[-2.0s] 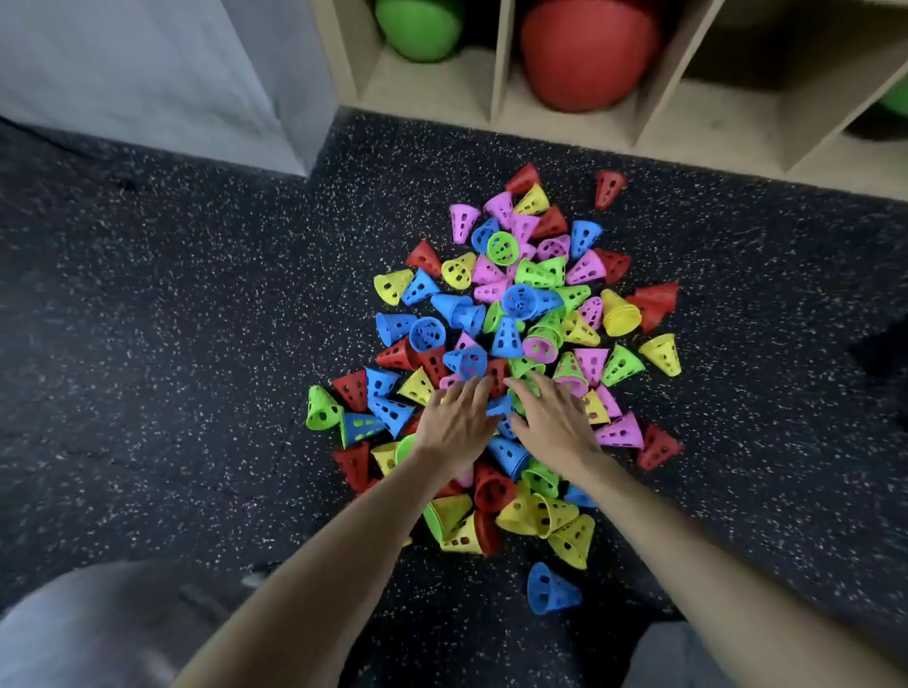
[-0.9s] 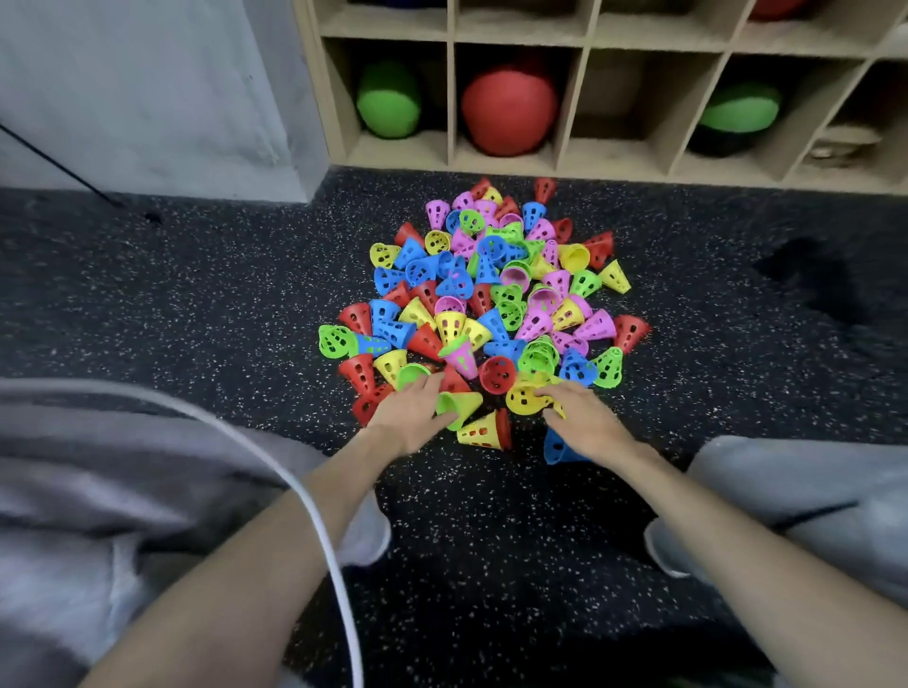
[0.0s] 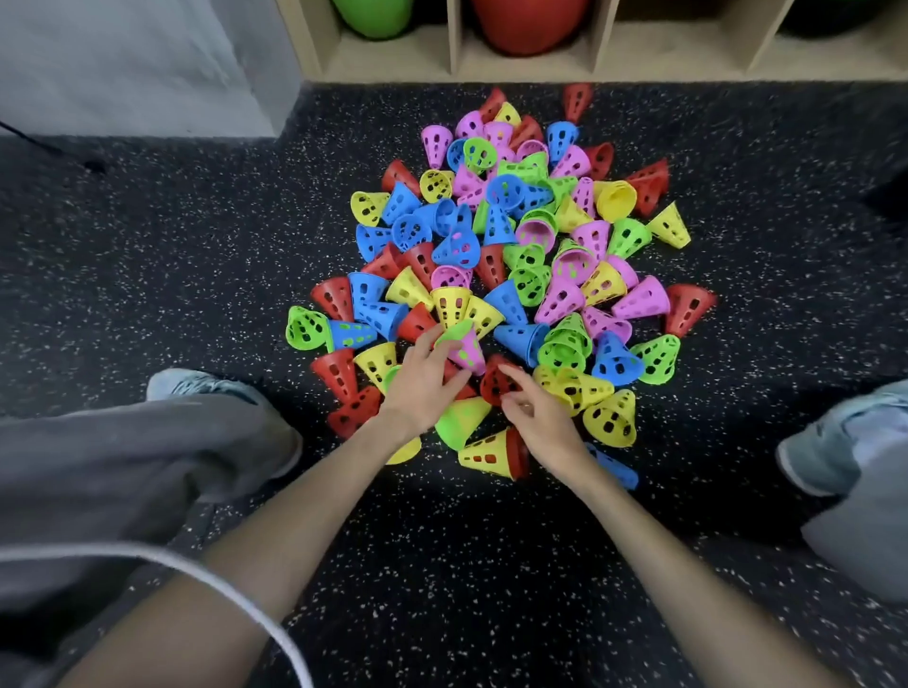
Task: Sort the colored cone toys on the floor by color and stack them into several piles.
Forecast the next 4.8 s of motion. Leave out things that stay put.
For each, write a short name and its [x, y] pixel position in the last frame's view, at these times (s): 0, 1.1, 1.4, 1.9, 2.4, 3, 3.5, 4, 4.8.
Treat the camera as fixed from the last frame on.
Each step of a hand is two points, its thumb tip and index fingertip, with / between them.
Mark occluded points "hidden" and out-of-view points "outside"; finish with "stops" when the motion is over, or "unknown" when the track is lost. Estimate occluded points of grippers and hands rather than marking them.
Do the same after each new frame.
pink cone with green cone nested inside: [464, 348] [474, 357] [478, 354] [484, 343] [504, 322] [496, 321] [509, 328] [494, 377] hidden
red cone: [498, 380] [526, 354] [525, 353] [532, 350] [560, 329] [550, 302] [528, 324] [494, 349] [457, 376]
left hand: [467, 371]/[458, 347] [466, 378]/[475, 359] [476, 368]/[473, 354] [469, 347]/[469, 343] [488, 338]/[490, 341] [488, 342]/[488, 350] [518, 357]/[482, 295] [496, 386]/[475, 360] [476, 400]/[442, 348]
right hand: [506, 397]/[500, 363] [529, 385]/[529, 359] [522, 379]/[522, 356] [553, 355]/[565, 332] [560, 344]/[573, 321] [539, 325]/[550, 317] [514, 339]/[514, 337] [505, 367]/[504, 354] [481, 374]/[489, 348]

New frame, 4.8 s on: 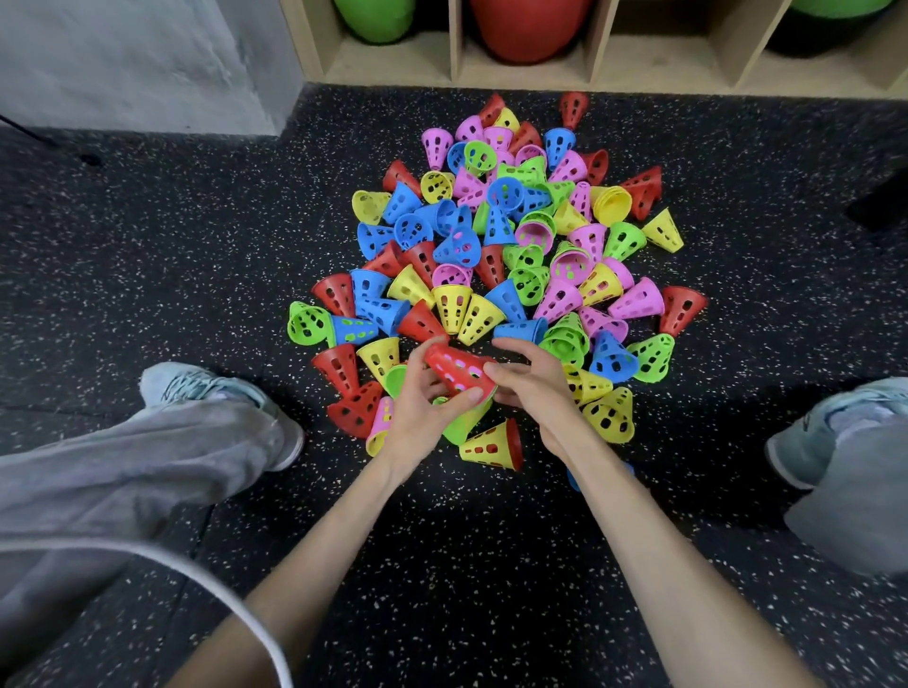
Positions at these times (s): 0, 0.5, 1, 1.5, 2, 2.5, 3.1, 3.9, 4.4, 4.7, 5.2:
red cone: [460, 370] [494, 354] [483, 373] [485, 368] [494, 351] [479, 350] [479, 350] hidden hidden hidden hidden
blue cone: [383, 314] [383, 314] [393, 307] [388, 310] [413, 301] [436, 355] [454, 362] [462, 394] [461, 421] [475, 426] [497, 435]
left hand: [480, 393]/[447, 342] [415, 351]/[405, 329] [401, 319]/[398, 298] [386, 326]/[389, 331] [424, 320]/[394, 294] [464, 380]/[425, 332] [469, 379]/[451, 344] [481, 412]/[471, 356] [476, 441]/[456, 390] [490, 446]/[471, 396] [513, 453]/[495, 402]
right hand: [485, 368]/[492, 343] [516, 351]/[520, 335] [500, 369]/[512, 341] [503, 365]/[519, 339] [514, 349]/[533, 324] [490, 353]/[499, 328] [493, 362]/[487, 335] [499, 392]/[483, 379] [564, 419]/[545, 405] [618, 418]/[608, 393] [647, 418]/[638, 409]

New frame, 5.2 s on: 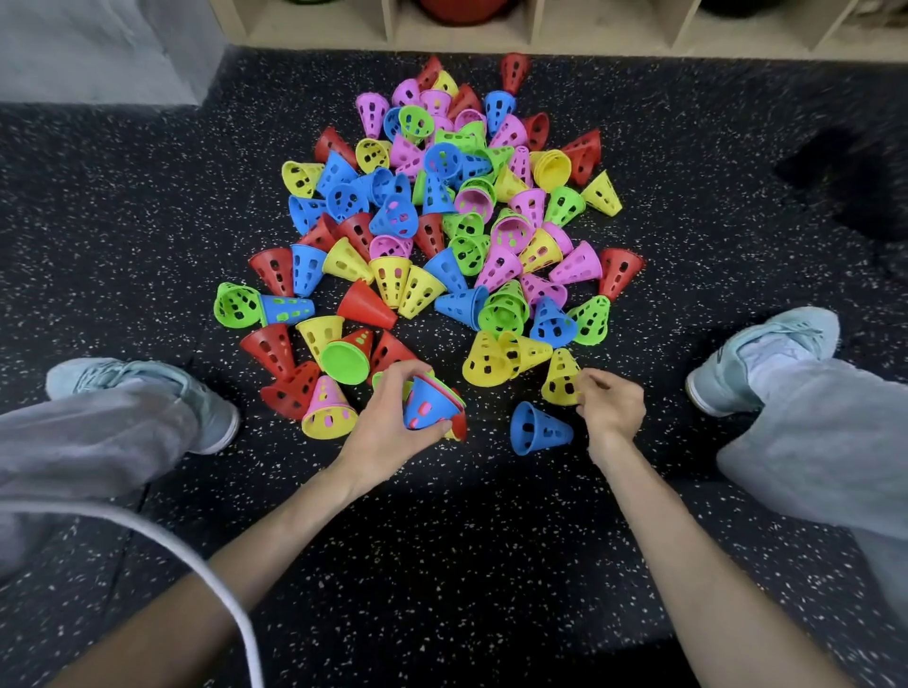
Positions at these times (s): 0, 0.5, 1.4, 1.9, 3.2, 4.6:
blue cone: [430, 404] [432, 406] [455, 404] [454, 433] [474, 492] [474, 492]
yellow cone: [562, 379] [574, 370] [478, 398] [492, 446] hidden hidden
yellow cone with red cone nested inside: [457, 427] [457, 427] [457, 427] [457, 427] [457, 427] [437, 412]
left hand: [448, 422]/[427, 372] [451, 425]/[430, 373] [473, 433]/[457, 362] [466, 456]/[450, 399] [487, 494]/[475, 444] [456, 422]/[445, 383]
right hand: [583, 379]/[574, 370] [587, 382]/[594, 376] [492, 395]/[476, 381] [497, 445]/[497, 436] [534, 460]/[528, 447] [453, 411]/[450, 390]

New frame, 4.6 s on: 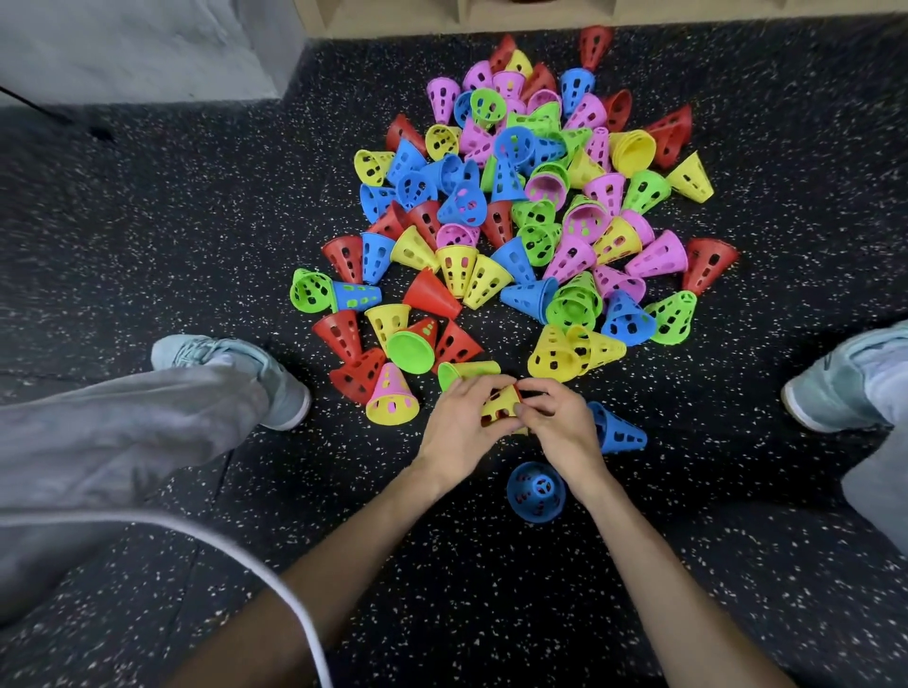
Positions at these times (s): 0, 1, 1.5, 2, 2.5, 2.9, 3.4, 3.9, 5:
yellow cone with red cone nested inside: [501, 406] [477, 380] [483, 374] [475, 365] [483, 362] [513, 316] [516, 318] [487, 343] [501, 328]
blue cone with green cone nested inside: [356, 296] [353, 292] [353, 295] [353, 295] [351, 273] [417, 313] [468, 364] [473, 361] [493, 347]
green cone: [312, 291] [312, 291] [312, 291] [312, 291] [304, 275] [265, 297] stops
left hand: [521, 418]/[510, 377] [361, 297]/[353, 279] [353, 318]/[347, 296] [356, 313]/[350, 287] [333, 276]/[347, 270] [400, 296]/[414, 285] [464, 341]/[478, 338] [464, 330]/[475, 310] [514, 358]/[486, 316]
right hand: [518, 406]/[516, 385] [507, 378]/[510, 359] [513, 375]/[516, 356] [507, 370]/[510, 347] [513, 368]/[517, 346] [545, 325]/[550, 297] [549, 325]/[546, 296] [501, 353]/[488, 326] [580, 257]/[565, 238]

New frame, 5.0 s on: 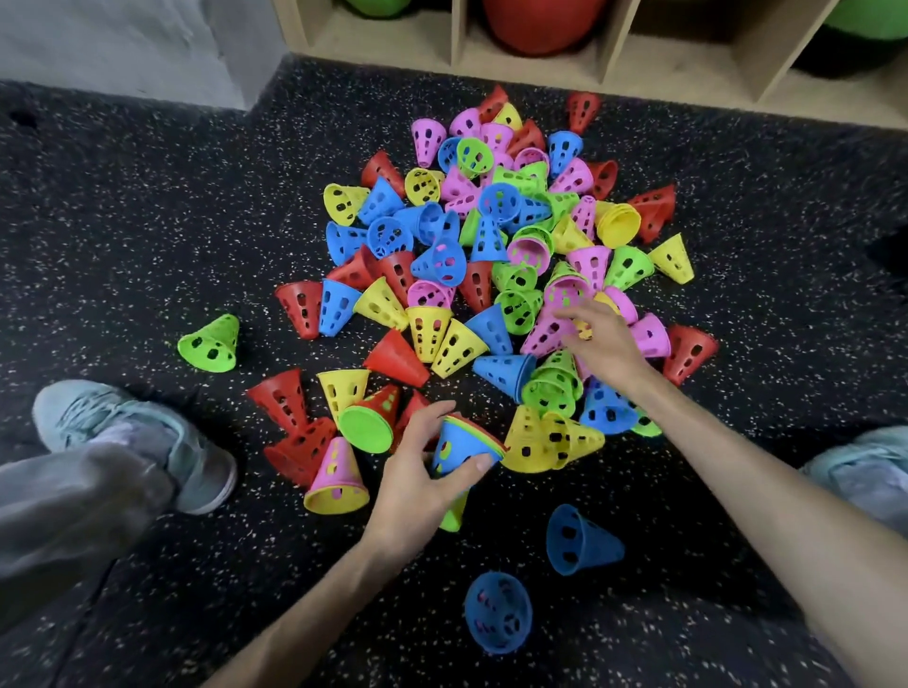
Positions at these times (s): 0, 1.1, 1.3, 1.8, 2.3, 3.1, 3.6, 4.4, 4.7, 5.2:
yellow cone with red cone nested inside: [477, 431] [513, 436] [515, 446] [566, 476] [545, 607] hidden hidden hidden hidden hidden
blue cone with green cone nested inside: [464, 447] [497, 443] [498, 449] [536, 467] [514, 570] [508, 600] [503, 614] stops
pink cone: [549, 331] [534, 355] [540, 392] [575, 461] [555, 599] hidden hidden hidden hidden hidden
left hand: [487, 462]/[458, 406] [523, 478]/[486, 407] [527, 490]/[481, 409] [575, 519]/[533, 421] [522, 628]/[520, 552] [525, 663]/[523, 562] [494, 531]/[493, 506] [535, 456]/[521, 453] [533, 467]/[505, 449] [526, 490]/[500, 412]
right hand: [564, 340]/[549, 316] [574, 357]/[562, 312] [584, 390]/[565, 347] [598, 490]/[569, 458] [562, 615]/[565, 591] [561, 634]/[555, 602] [580, 552]/[566, 531] [579, 483]/[567, 464] [575, 484]/[564, 462] [561, 496]/[552, 467]

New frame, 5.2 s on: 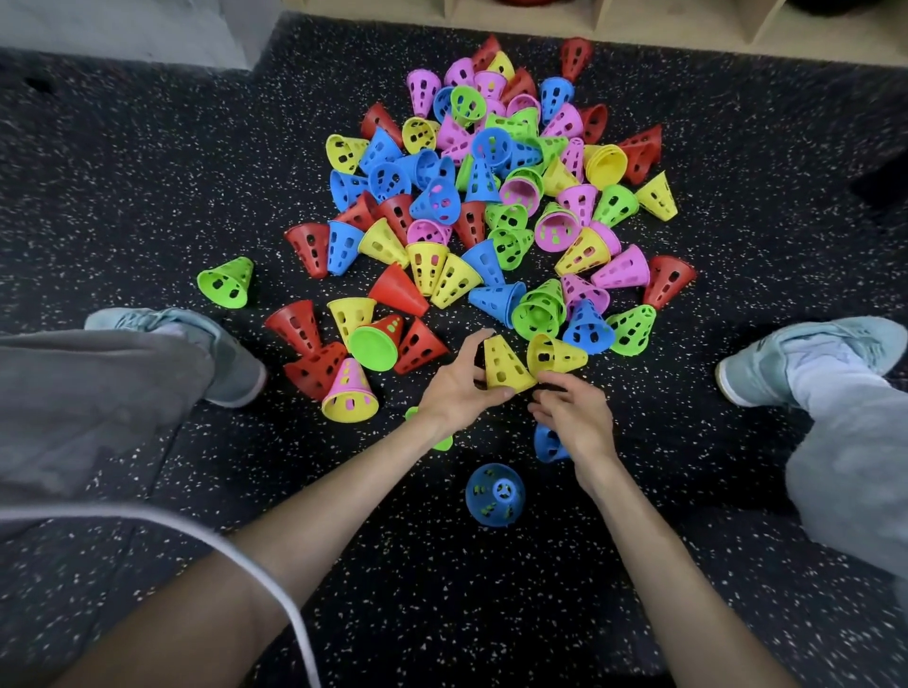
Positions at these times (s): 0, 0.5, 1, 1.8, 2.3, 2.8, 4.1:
yellow cone: [506, 365] [504, 359] [566, 342] [591, 346] [553, 366] [514, 365] [465, 360]
blue cone: [498, 302] [498, 302] [502, 302] [496, 319] [500, 365] [491, 369] [453, 373]
green cone: [539, 311] [539, 311] [539, 311] [539, 311] [539, 311] [539, 311] [508, 298]
left hand: [515, 392]/[492, 329] [516, 389]/[487, 331] [519, 331]/[512, 305] [520, 341]/[508, 291] [537, 397]/[522, 336] [528, 396]/[509, 336] [480, 379]/[449, 337]
right hand: [544, 395]/[538, 373] [533, 374]/[536, 362] [589, 361]/[603, 340] [610, 365]/[627, 341] [573, 376]/[584, 345] [531, 375]/[519, 365] [520, 317]/[524, 286]

